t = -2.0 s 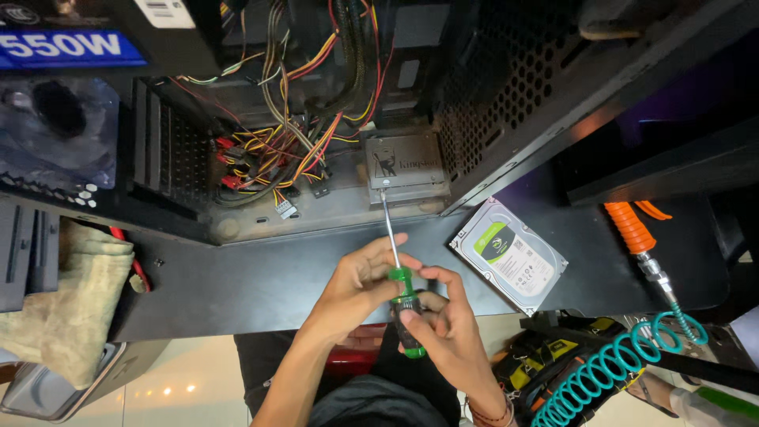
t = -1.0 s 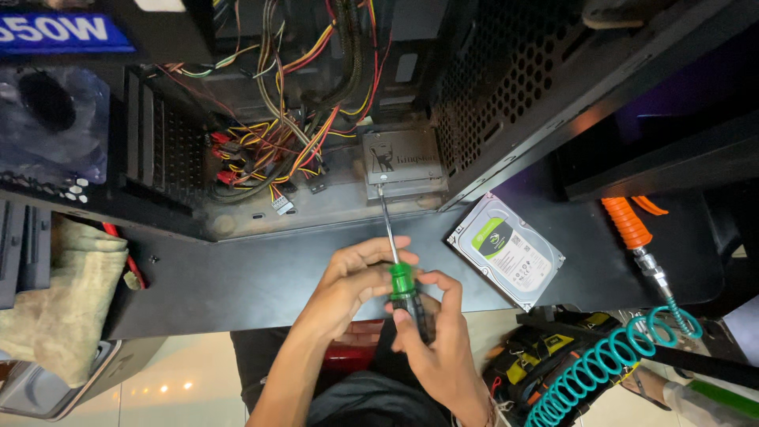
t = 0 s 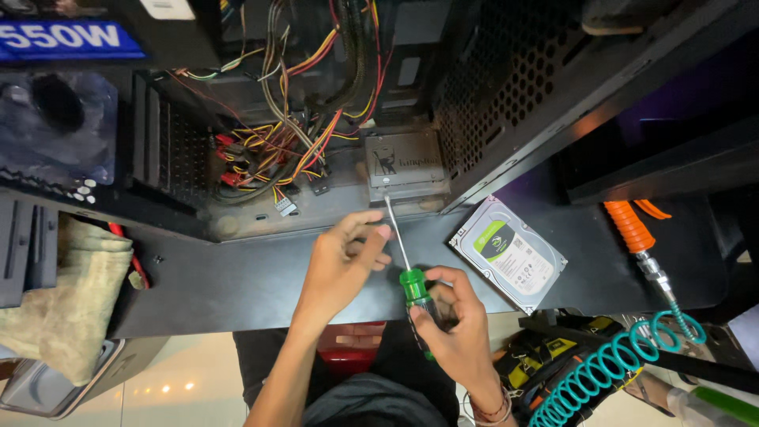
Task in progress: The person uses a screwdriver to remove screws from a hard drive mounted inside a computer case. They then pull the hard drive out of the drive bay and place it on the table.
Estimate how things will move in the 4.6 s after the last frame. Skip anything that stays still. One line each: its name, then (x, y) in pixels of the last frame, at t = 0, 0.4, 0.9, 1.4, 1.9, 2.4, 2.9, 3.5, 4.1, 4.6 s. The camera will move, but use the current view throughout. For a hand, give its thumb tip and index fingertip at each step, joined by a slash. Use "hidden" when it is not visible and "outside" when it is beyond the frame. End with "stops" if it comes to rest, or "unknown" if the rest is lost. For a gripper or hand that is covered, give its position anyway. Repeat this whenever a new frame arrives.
green and black screwdriver: (410, 278) (411, 298) (438, 297) (454, 281) (448, 269) (449, 268) (448, 270) (459, 270) stops
left hand: (385, 238)/(386, 224) (372, 212)/(401, 214) (414, 214)/(426, 195) (398, 240)/(408, 211) (420, 241)/(426, 248) (456, 234)/(449, 249) (452, 231)/(450, 247) (473, 266)/(455, 283) (468, 269)/(450, 284) (469, 273)/(454, 297)
right hand: (416, 315)/(425, 288) (424, 339)/(431, 304) (449, 337)/(455, 308) (460, 314)/(466, 292) (458, 298)/(460, 273) (461, 299)/(461, 273) (449, 299)/(459, 275) (448, 300)/(472, 269) (435, 319)/(455, 292) (462, 314)/(464, 289)

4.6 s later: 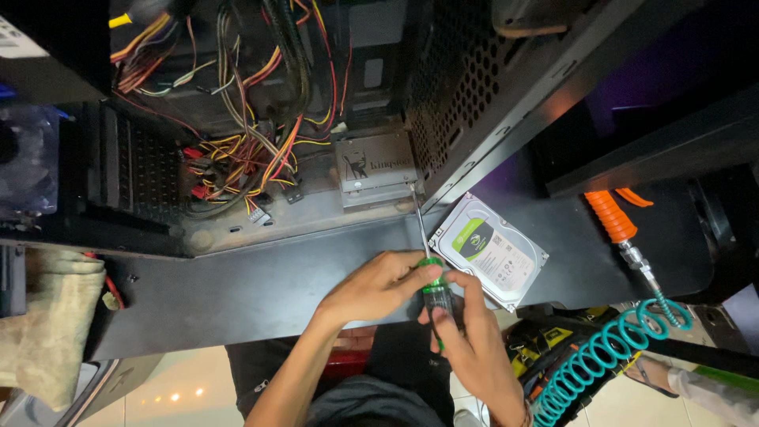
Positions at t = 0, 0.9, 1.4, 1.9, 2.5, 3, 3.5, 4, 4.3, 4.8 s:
left hand: (441, 276)/(428, 301) (451, 274)/(404, 293) (430, 270)/(418, 296) (441, 270)/(405, 297) (455, 276)/(406, 297) (422, 274)/(404, 293) (438, 274)/(406, 297) (446, 277)/(400, 296) (444, 277)/(404, 300) (441, 279)/(409, 298)
right hand: (440, 317)/(442, 291) (421, 316)/(445, 291) (445, 314)/(440, 288) (415, 317)/(439, 290) (416, 321)/(444, 288) (429, 323)/(431, 297) (419, 324)/(443, 296) (418, 320)/(441, 296) (408, 323)/(441, 304) (418, 321)/(448, 295)

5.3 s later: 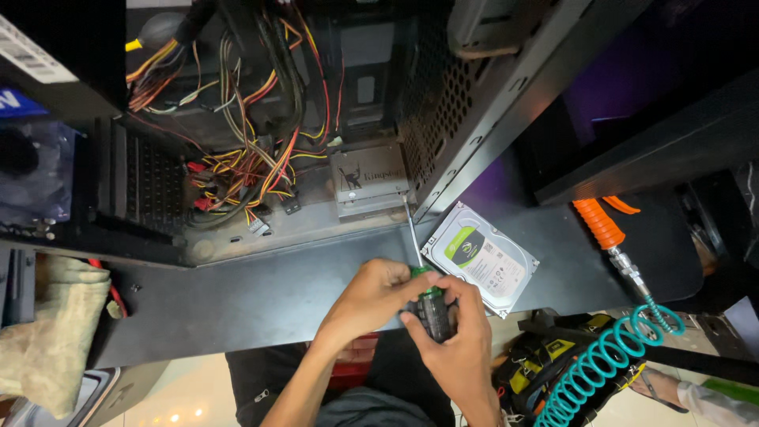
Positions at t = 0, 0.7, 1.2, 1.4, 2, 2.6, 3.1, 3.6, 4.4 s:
left hand: (436, 281)/(391, 302) (408, 244)/(393, 246) (377, 242)/(366, 218) (382, 240)/(374, 219) (398, 220)/(403, 202) (400, 216)/(403, 207) stops
right hand: (410, 322)/(437, 290) (411, 320)/(435, 273) (415, 322)/(436, 277) (414, 321)/(436, 276) (413, 318)/(433, 275) (418, 311)/(427, 279) (420, 317)/(439, 277) (424, 312)/(437, 278) (417, 317)/(438, 280)

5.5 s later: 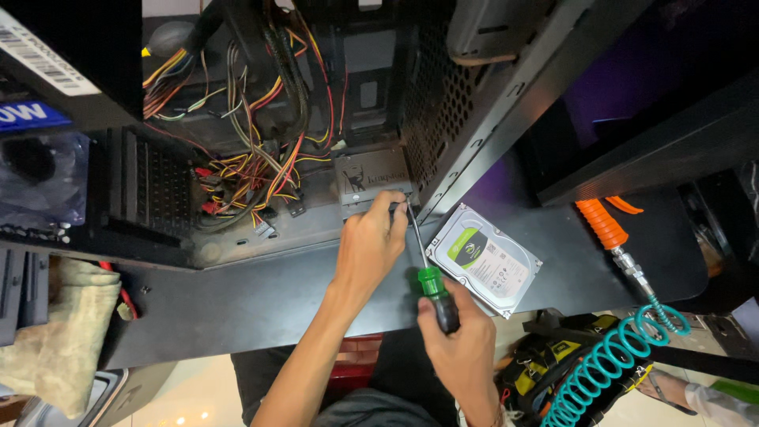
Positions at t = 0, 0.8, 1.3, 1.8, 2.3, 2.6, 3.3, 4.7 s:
green and black screwdriver: (428, 276) (431, 276) (425, 281) (421, 286) (411, 305) (385, 316) (241, 327) (227, 322)
small silver screw: (407, 200) (408, 201) (408, 204) (398, 209) (361, 243) (328, 266) hidden (168, 297)
left hand: (402, 216)/(404, 209) (402, 216)/(406, 212) (401, 217)/(405, 216) (396, 209)/(392, 220) (355, 245)/(361, 250) (281, 276)/(281, 291) (152, 308)/(158, 310) (132, 331)/(100, 312)
right hand: (428, 310)/(434, 292) (427, 310)/(438, 283) (414, 318)/(435, 285) (415, 327)/(434, 291) (421, 349)/(426, 307) (401, 360)/(399, 314) (254, 364)/(247, 322) (245, 354)/(226, 322)

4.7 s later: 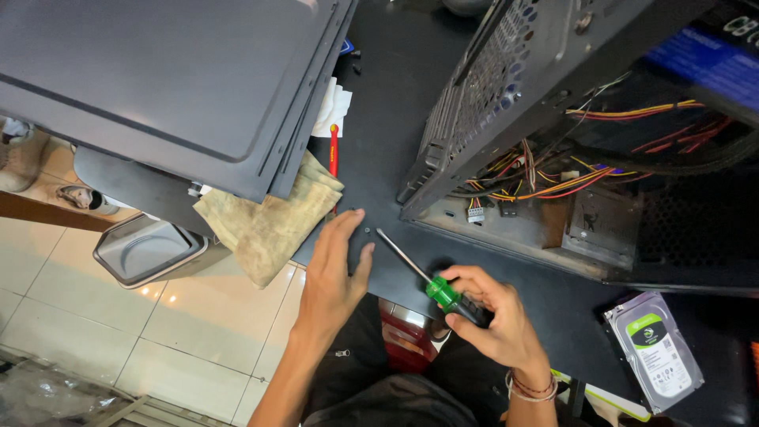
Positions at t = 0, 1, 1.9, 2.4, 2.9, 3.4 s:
green and black screwdriver: (434, 285) (446, 292) (583, 313) stops
gray Kingston SSD: (605, 222) (605, 222) (605, 222) (605, 222) (599, 222) (588, 220)
small silver screw: (378, 230) (391, 234) (399, 233) stops
left hand: (371, 252)/(364, 224) (390, 254)/(394, 255) (584, 258)/(568, 263) (600, 237)/(572, 250) (587, 230)/(567, 248) (560, 230)/(552, 250)
right hand: (446, 324)/(441, 286) (459, 328)/(455, 293) (599, 345)/(592, 318) (612, 324)/(632, 298) (599, 294)/(630, 269) (625, 296)/(647, 275)

